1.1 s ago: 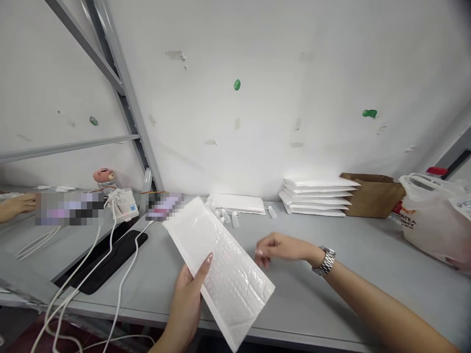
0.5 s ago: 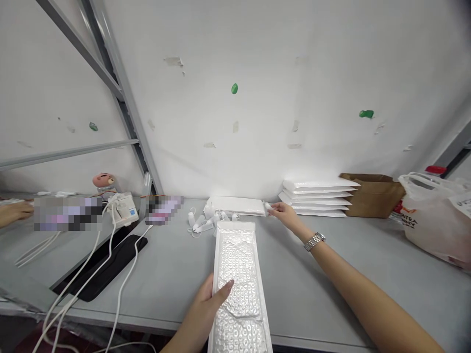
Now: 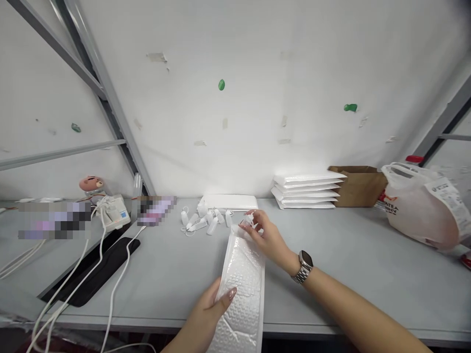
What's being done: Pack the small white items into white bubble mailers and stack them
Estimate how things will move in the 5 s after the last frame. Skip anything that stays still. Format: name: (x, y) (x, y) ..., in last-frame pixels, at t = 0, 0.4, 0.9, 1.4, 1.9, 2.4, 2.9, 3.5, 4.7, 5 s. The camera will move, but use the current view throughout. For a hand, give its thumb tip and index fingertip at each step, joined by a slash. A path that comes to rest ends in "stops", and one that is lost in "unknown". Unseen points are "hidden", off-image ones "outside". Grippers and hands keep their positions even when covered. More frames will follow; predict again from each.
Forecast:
white bubble mailer: (240, 294) (237, 292) (232, 296) (230, 297) (231, 298) (230, 296) (218, 287) stops
small white tube: (247, 222) (246, 230) (242, 233) (237, 235) hidden hidden hidden hidden hidden hidden
small white tube: (229, 219) (229, 219) (229, 219) (229, 219) (229, 219) (229, 219) (226, 212) (216, 213) (212, 220) hidden
left hand: (237, 285)/(242, 273) (231, 274)/(240, 272) (226, 269)/(235, 274) (224, 267)/(235, 274) (226, 268)/(232, 286) (224, 266)/(224, 290) (207, 256)/(213, 262) (208, 258)/(214, 259) (204, 257)/(209, 255) (204, 257)/(210, 255)
right hand: (244, 225)/(245, 218) (246, 219)/(245, 223) (241, 227)/(240, 228) (236, 234)/(237, 231) (234, 238)/(236, 248) (235, 214)/(233, 220) (234, 220)/(231, 213) (212, 224)/(217, 205) (211, 227)/(208, 221) (214, 222)/(212, 226)

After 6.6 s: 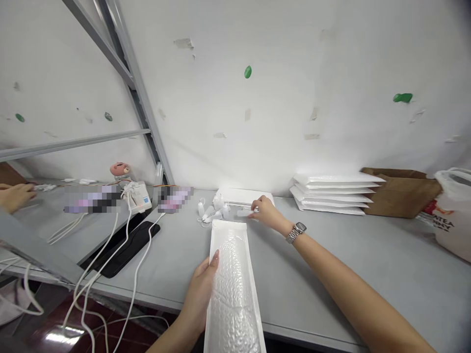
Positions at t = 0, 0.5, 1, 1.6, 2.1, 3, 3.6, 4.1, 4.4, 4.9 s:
white bubble mailer: (233, 288) (239, 287) (238, 287) (235, 287) (233, 279) (294, 273) (348, 170) (337, 172) stops
small white tube: (244, 213) (249, 218) (235, 222) hidden hidden hidden hidden hidden hidden hidden
left hand: (220, 253)/(221, 254) (232, 255)/(238, 262) (228, 254)/(232, 253) (226, 254)/(234, 254) (218, 249)/(222, 249) (245, 271)/(251, 266) (239, 262)/(243, 258) (240, 265)/(245, 260) stops
right hand: (249, 215)/(251, 212) (250, 230)/(253, 229) (234, 217)/(231, 220) (225, 224)/(249, 231) (236, 221)/(237, 217) (309, 205)/(304, 202) (311, 171)/(308, 169) (293, 179)/(296, 169) (259, 205)/(261, 201) (265, 203)/(267, 199)

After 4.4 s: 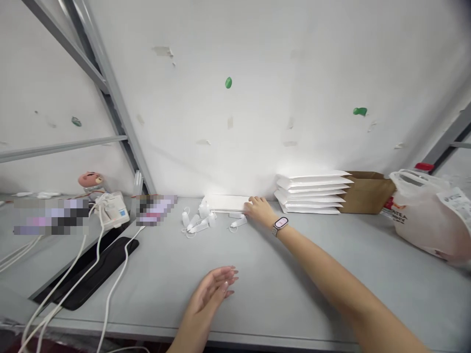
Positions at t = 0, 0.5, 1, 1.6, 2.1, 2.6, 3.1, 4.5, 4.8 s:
white bubble mailer: (227, 203) (227, 203) (231, 200) (232, 195) (198, 227) (225, 255) (231, 279) (230, 293) (231, 297)
small white tube: (238, 223) (238, 223) (238, 223) (238, 223) (236, 224) (235, 225) (233, 226) (258, 184) (237, 215)
left hand: (226, 278)/(232, 271) (227, 279)/(234, 271) (228, 280)/(234, 272) (228, 279)/(234, 272) (192, 257)/(197, 242) (207, 260)/(207, 249) (219, 267)/(219, 253) (227, 280)/(226, 270) (231, 284)/(228, 273)
right hand: (245, 211)/(247, 206) (251, 208)/(253, 204) (253, 204)/(256, 205) (257, 197)/(258, 201) (251, 228)/(258, 243) (227, 235)/(233, 244) (230, 256)/(227, 239) (258, 191)/(252, 190) (234, 222)/(238, 218)

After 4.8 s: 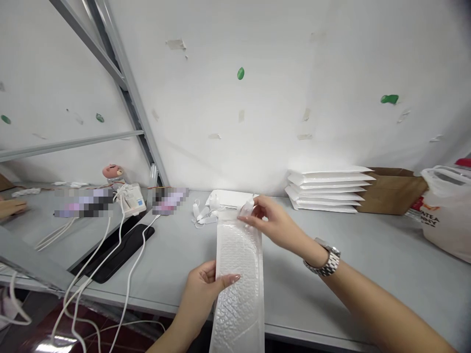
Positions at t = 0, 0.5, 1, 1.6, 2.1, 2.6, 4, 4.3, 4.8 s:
white bubble mailer: (239, 284) (239, 284) (234, 284) (234, 285) (246, 289) (236, 285) (227, 281) (229, 283) (233, 285)
small white tube: hidden hidden hidden hidden (222, 216) (226, 217) (236, 202) (236, 199) (236, 211)
left hand: (240, 274)/(237, 264) (242, 276)/(240, 271) (235, 263)/(236, 269) (227, 257)/(230, 278) (237, 266)/(235, 293) (231, 260)/(227, 285) (212, 249)/(217, 251) (215, 250)/(220, 250) (226, 256)/(233, 261)
right hand: (244, 214)/(247, 211) (244, 220)/(243, 198) (244, 216)/(242, 224) (234, 229)/(240, 230) (236, 200)/(235, 201) (231, 220)/(231, 216) (242, 195)/(242, 201) (243, 195)/(243, 199) (242, 220)/(241, 219)

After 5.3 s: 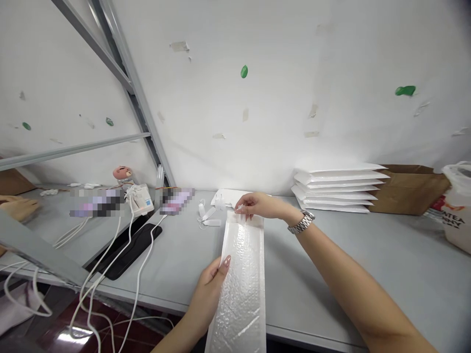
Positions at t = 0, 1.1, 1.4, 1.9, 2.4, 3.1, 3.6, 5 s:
white bubble mailer: (239, 284) (230, 283) (229, 283) (233, 283) (229, 282) (231, 281) (234, 287) (357, 164)
small white tube: hidden (245, 208) (240, 202) (224, 203) (220, 205) hidden hidden hidden
left hand: (233, 257)/(241, 262) (223, 250)/(228, 250) (223, 250)/(228, 250) (224, 252)/(231, 251) (221, 250)/(226, 247) (224, 253)/(232, 255) (230, 257)/(238, 261) (232, 256)/(234, 247)
right hand: (237, 213)/(238, 216) (250, 213)/(250, 210) (248, 205)/(249, 199) (229, 208)/(229, 202) (227, 214)/(226, 210) (238, 196)/(238, 203) (247, 226)/(245, 236) (314, 168)/(311, 168)

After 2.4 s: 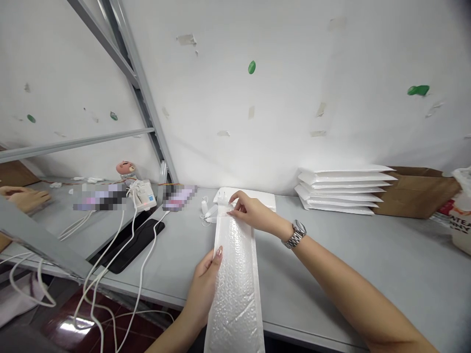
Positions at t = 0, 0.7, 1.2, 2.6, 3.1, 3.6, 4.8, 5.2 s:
white bubble mailer: (235, 280) (238, 279) (243, 286) (372, 164) (367, 169) (367, 169) hidden hidden
left hand: (225, 248)/(230, 245) (228, 251)/(236, 253) (234, 255)/(241, 259) (237, 254)/(238, 246) (239, 256)/(239, 247) (235, 255)/(237, 246) unknown
right hand: (231, 212)/(230, 208) (243, 194)/(242, 201) (252, 224)/(249, 234) (320, 168)/(317, 168) (285, 189)/(282, 181) (262, 205)/(260, 198) (359, 216)/(343, 201) (360, 194)/(341, 183)

